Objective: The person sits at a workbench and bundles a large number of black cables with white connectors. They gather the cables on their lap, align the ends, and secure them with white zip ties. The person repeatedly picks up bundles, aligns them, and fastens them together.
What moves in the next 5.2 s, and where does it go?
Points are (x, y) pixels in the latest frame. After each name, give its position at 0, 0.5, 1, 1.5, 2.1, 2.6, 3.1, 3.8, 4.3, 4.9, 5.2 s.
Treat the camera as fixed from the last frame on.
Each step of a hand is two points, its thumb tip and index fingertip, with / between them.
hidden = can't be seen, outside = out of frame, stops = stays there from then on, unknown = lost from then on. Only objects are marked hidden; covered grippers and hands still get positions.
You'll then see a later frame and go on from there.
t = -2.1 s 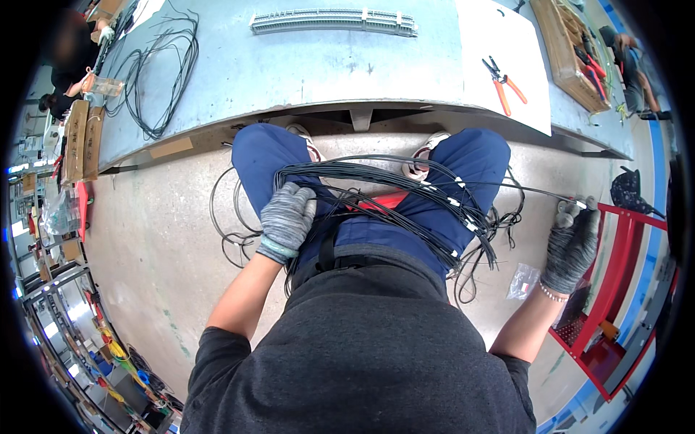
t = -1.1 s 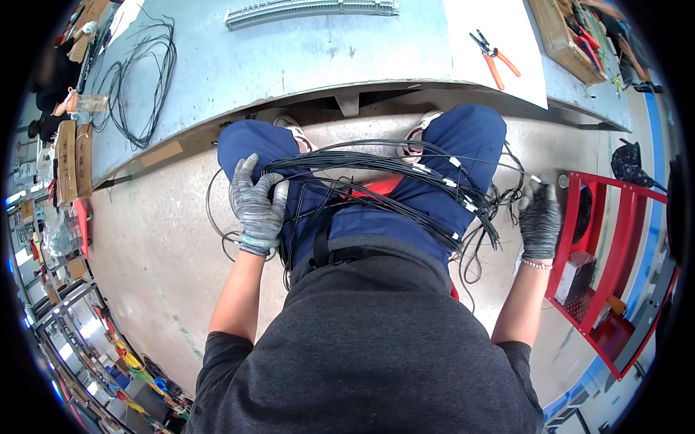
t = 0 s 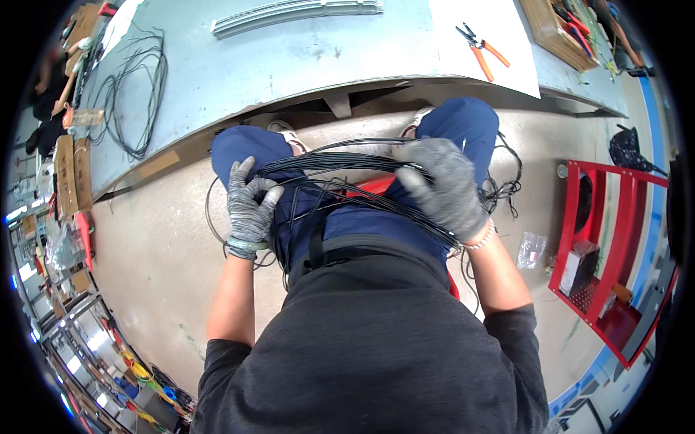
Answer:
bundle of black cables with white tags: (342, 163) (365, 165) (379, 166) (381, 168) (383, 165) (385, 164) (376, 162) (388, 163) (370, 162) (365, 167) (346, 163)
single black cable with white tag: (364, 140) (393, 139) (393, 139) hidden hidden hidden hidden hidden hidden hidden hidden
left hand: (278, 192)/(272, 185) (277, 189)/(270, 187) (274, 185)/(266, 188) (267, 184)/(259, 188) stops
right hand: (406, 171)/(403, 157) (453, 203)/(448, 209) (465, 249)/(463, 241) (468, 241)/(468, 234) (463, 236)/(464, 236) (459, 249)/(457, 244) (459, 246)/(455, 241) (467, 244)/(465, 237) (488, 250)/(490, 254) (455, 265)/(455, 259) (422, 225)/(416, 212)

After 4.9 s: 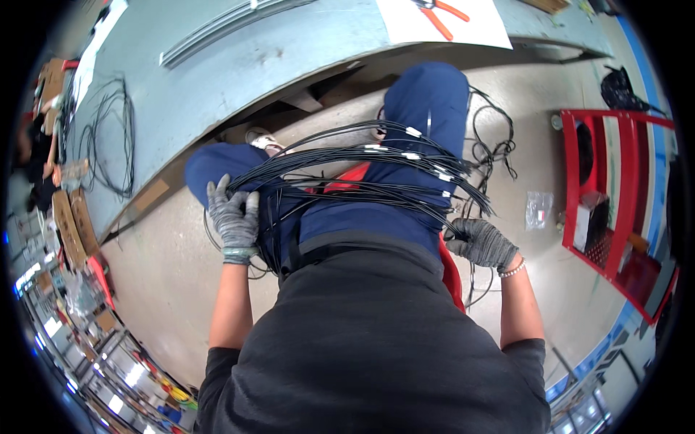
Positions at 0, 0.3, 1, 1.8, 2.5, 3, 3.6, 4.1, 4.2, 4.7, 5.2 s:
bundle of black cables with white tags: (331, 158) (310, 159) (280, 171) (282, 167) (285, 169) (278, 171) (252, 134) (261, 133) (255, 146) (261, 190) (250, 198)
left hand: (254, 195)/(247, 196) (258, 193)/(251, 193) (272, 199)/(241, 184) (250, 186)/(240, 162) (252, 188)/(245, 171) (250, 190)/(243, 182) (237, 147)/(229, 134) (244, 152)/(233, 136) (245, 161)/(231, 143) (248, 216)/(224, 194) (181, 219)/(192, 217)
right hand: (447, 243)/(447, 236) (398, 208)/(391, 195) (405, 227)/(394, 213) (410, 245)/(400, 232) (417, 256)/(406, 252) (415, 246)/(404, 245) (357, 227)/(358, 233) (306, 187)/(306, 198) (269, 171)/(271, 168) (219, 168)/(215, 159) (208, 180)/(195, 159)

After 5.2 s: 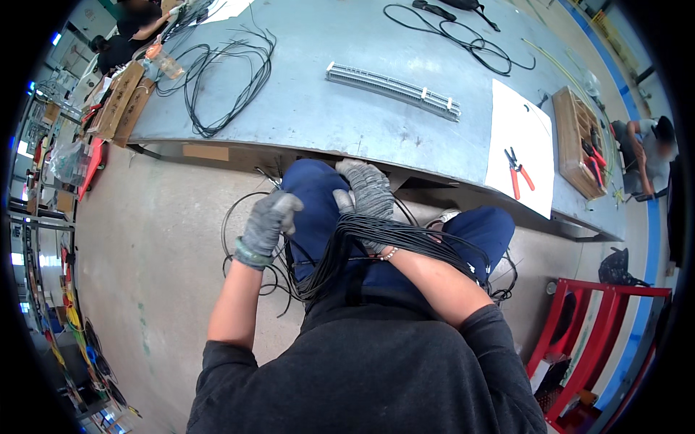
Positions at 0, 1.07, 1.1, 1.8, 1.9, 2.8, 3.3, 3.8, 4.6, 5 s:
bundle of black cables with white tags: (364, 228) (368, 208) (367, 206) (379, 186) (380, 187) (378, 192) (379, 191) (381, 190) (397, 196) (391, 193)
left hand: (288, 199)/(294, 205) (355, 231)/(346, 206) (352, 227)/(346, 208) (357, 182)/(376, 199) (357, 179)/(384, 202) (378, 208)/(375, 189) (383, 196)/(391, 208) (382, 193)/(384, 192) (399, 212)/(388, 198) (392, 212)/(380, 191)
right hand: (340, 191)/(343, 169) (348, 214)/(344, 198) (351, 223)/(346, 208) (394, 209)/(401, 191) (394, 204)/(398, 185) (385, 200)/(380, 175) (386, 206)/(392, 188) (390, 206)/(392, 187) (394, 206)/(385, 196) (388, 202)/(386, 196)

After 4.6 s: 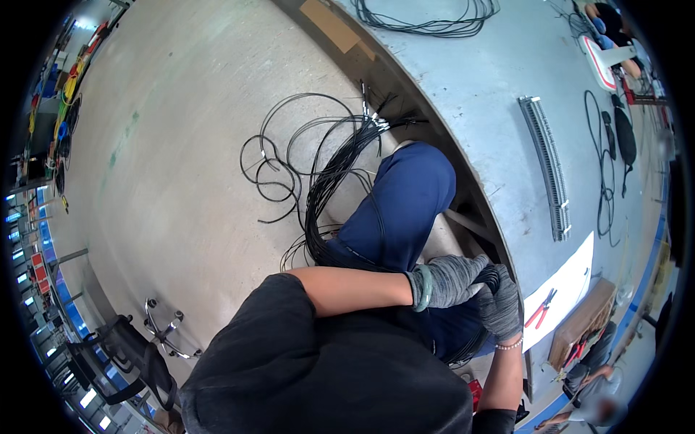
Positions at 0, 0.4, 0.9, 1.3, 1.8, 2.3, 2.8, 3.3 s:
bundle of black cables with white tags: (491, 276) (487, 266) (442, 260) (446, 263) (479, 243) (477, 239) (477, 248) (485, 259)
short black wire piece: (280, 217) (280, 217) (278, 208) (273, 214) (322, 234) (398, 262) (494, 293) (479, 286)
left hand: (479, 286)/(479, 262) (474, 280)/(478, 249) (293, 205)/(290, 201) (306, 209)/(304, 209) (470, 265)/(485, 237) (477, 235)/(478, 228) (479, 242)/(477, 232) (487, 257)/(487, 245)
right hand: (485, 284)/(486, 269) (482, 273)/(482, 263) (486, 249)/(484, 243) (491, 254)/(489, 248) (477, 252)/(484, 242) (437, 289)/(450, 277) (512, 303)/(504, 300) (451, 270)/(441, 271)

